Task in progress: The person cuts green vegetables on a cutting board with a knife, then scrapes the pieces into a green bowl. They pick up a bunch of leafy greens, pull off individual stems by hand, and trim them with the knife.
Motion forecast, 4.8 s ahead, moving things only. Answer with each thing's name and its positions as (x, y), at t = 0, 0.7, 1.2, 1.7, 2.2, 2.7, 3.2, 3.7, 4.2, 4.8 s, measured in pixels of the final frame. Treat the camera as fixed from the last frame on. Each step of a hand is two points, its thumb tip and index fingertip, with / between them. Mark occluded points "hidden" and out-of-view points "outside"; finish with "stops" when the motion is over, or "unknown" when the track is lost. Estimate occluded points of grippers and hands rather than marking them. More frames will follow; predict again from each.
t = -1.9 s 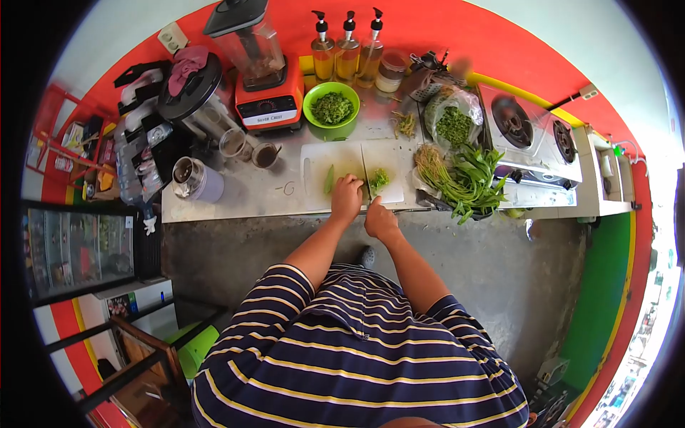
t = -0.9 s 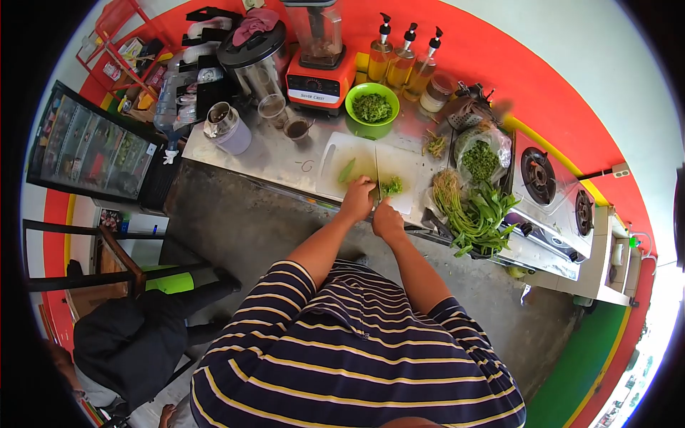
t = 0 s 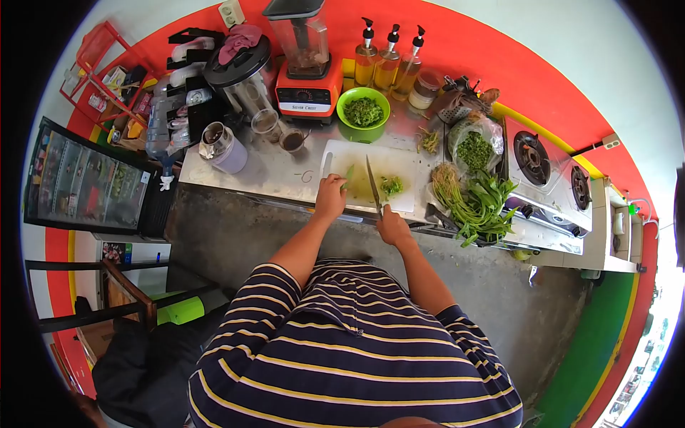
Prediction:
kitchen knife: (374, 187) (382, 183) (362, 180) (360, 178) (357, 176) (355, 178) (354, 181) (352, 183) stops
small green leaf: (349, 175) (352, 190) (352, 190) (352, 188) (353, 191) (354, 192) (350, 191) (343, 192) (344, 190) (345, 186)
left hand: (343, 187)/(345, 177) (342, 192)/(349, 186) (340, 199)/(350, 187) (339, 204)/(350, 190) (337, 210)/(347, 189) (339, 211)/(347, 188) (341, 213)/(348, 189) (345, 212)/(337, 179) (341, 208)/(341, 181) (336, 188)/(340, 180)
right hand: (378, 220)/(386, 211) (385, 214)/(394, 207) (368, 212)/(376, 204) (368, 212)/(374, 200) (364, 209)/(371, 198) (364, 206)/(370, 197) (362, 211)/(367, 204) (361, 213)/(368, 205) (360, 209)/(366, 200) (354, 220)/(360, 209)

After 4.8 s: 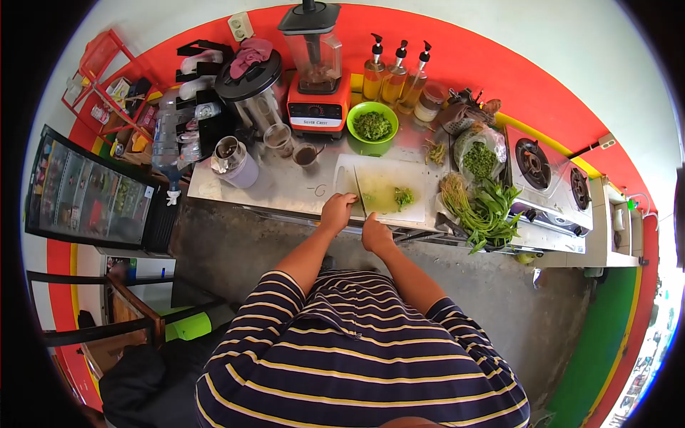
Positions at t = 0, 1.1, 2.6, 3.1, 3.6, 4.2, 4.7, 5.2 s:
kitchen knife: (361, 195) (375, 190) (372, 195) (371, 193) (368, 190) (369, 190) (368, 193) (366, 195)

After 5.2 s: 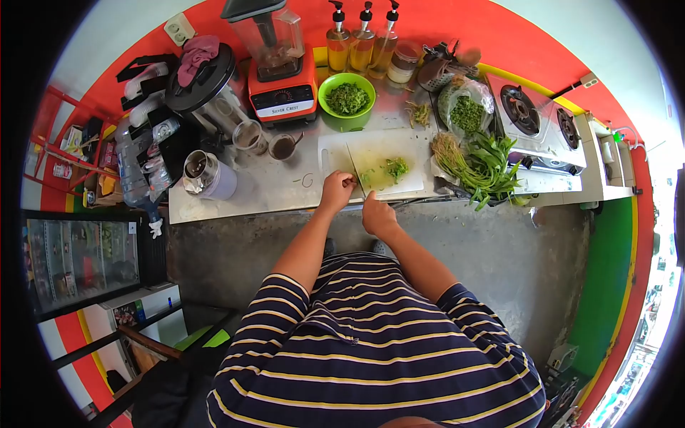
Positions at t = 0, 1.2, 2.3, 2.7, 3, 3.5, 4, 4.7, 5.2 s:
kitchen knife: (358, 174) (379, 178) (390, 192) (410, 196) (413, 197) (423, 164) (403, 103) (379, 102) (376, 105)
white cutting board: (370, 165) (372, 164) (378, 169) (384, 173) (388, 166) (386, 154) (368, 116) (332, 94) (325, 91)
pile of chopped greens: (396, 168) (396, 168) (409, 169) (416, 174) (424, 166) (428, 151) (400, 89) (366, 71) (355, 75)
left hand: (355, 181)/(354, 178) (326, 174)/(317, 171) (340, 185)/(348, 181) (336, 185)/(349, 182) (336, 184)/(350, 177) (331, 179)/(345, 166) (346, 157)/(348, 137) (318, 129)/(317, 113) (326, 123)/(326, 110)
right hand: (370, 212)/(375, 201) (391, 210)/(393, 202) (399, 220)/(404, 212) (419, 222)/(422, 225) (422, 225)/(426, 226) (435, 195)/(438, 193) (426, 123)/(428, 121) (407, 111)/(406, 107) (409, 111)/(409, 107)

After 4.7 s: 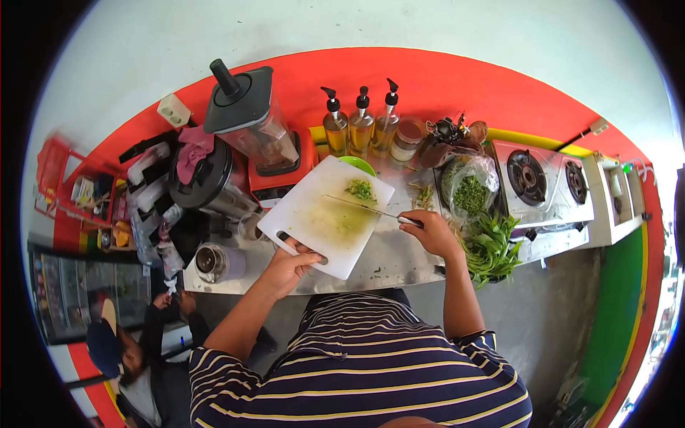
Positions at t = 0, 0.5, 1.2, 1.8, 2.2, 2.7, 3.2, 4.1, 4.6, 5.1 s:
kitchen knife: (377, 211) (375, 210) (367, 192) (373, 185) (399, 175) (434, 237) (415, 242) (410, 239) (415, 253) (415, 253)
white cutting board: (327, 215) (330, 218) (339, 214) (337, 207) (345, 215) (383, 248) (372, 241) stops
pile of chopped greens: (361, 190) (350, 194) (325, 180) hidden hidden hidden hidden hidden hidden hidden
left hand: (315, 255)/(314, 231) (320, 256)/(322, 234) (334, 234)/(336, 221) (330, 228)/(332, 211) (335, 249)/(338, 227) (360, 272)/(371, 261) (347, 258)/(353, 255) (385, 248)/(383, 231) (448, 249)/(456, 244) (460, 247)/(466, 242)
right hand: (404, 223)/(404, 214) (406, 221)/(407, 212) (389, 193)/(390, 186) (395, 191)/(397, 183) (412, 198)/(417, 193) (436, 259)/(443, 256) (416, 263)/(423, 261) (423, 263)/(436, 256) (468, 272)/(477, 266) (479, 263)/(487, 254)

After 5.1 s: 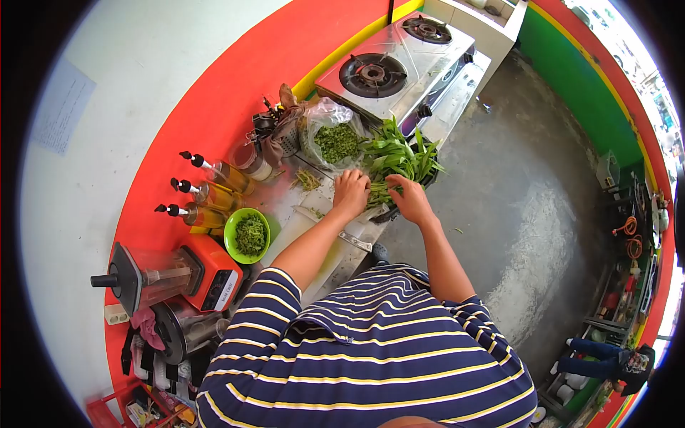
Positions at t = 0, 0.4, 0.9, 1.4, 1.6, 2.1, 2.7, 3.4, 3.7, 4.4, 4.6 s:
kitchen knife: (342, 234) (342, 234) (342, 234) (342, 234) (342, 234) (342, 234) (342, 234) (342, 234) (342, 234) (325, 226) (328, 229)
single leafy green stem: hidden hidden hidden (366, 172) (370, 169) (376, 164) (361, 165) (312, 170) (279, 204) (309, 242) (313, 243)
left hand: (368, 190)/(368, 182) (363, 186)/(361, 176) (362, 183)/(361, 174) (365, 180)/(358, 162) (362, 181)/(357, 164) (377, 169)/(375, 166) (346, 155)/(346, 153) (275, 167)/(278, 159) (263, 184)/(266, 176) (308, 245)/(307, 241) (311, 246)/(308, 244)
right hand: (392, 188)/(390, 174) (377, 186)/(374, 173) (376, 182)/(376, 177) (376, 173)/(375, 169) (380, 168)/(381, 167) (389, 165)/(391, 167) (385, 161)/(383, 152) (389, 178)/(382, 163) (377, 174)/(369, 157) (346, 249)/(343, 229) (350, 248)/(348, 234)

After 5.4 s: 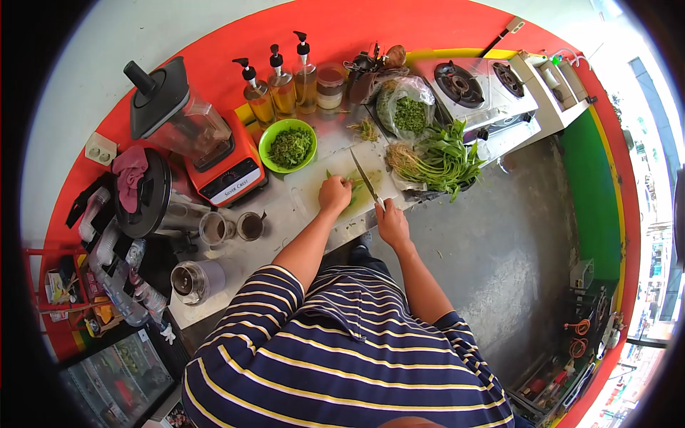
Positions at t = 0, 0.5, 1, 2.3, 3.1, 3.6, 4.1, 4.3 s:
kitchen knife: (366, 181) (364, 183) (360, 184) (358, 126) (308, 171) (307, 158) (303, 145) (294, 152)
single leafy green stem: (354, 186) (351, 191) (352, 193) (326, 212) (329, 199) (346, 213) stops
left hand: (351, 178)/(344, 182) (351, 182)/(336, 183) (350, 184)/(337, 189) (317, 208)/(314, 207) (332, 193)/(328, 191) (329, 196)/(323, 191) (326, 192)/(321, 185) (320, 194)/(314, 188)
right hand: (377, 202)/(385, 203) (374, 204)/(383, 207) (367, 204)/(376, 207) (366, 136)/(365, 126) (339, 195)/(338, 189) (330, 189)/(332, 189) (324, 181)/(323, 182) (317, 185)/(317, 185)

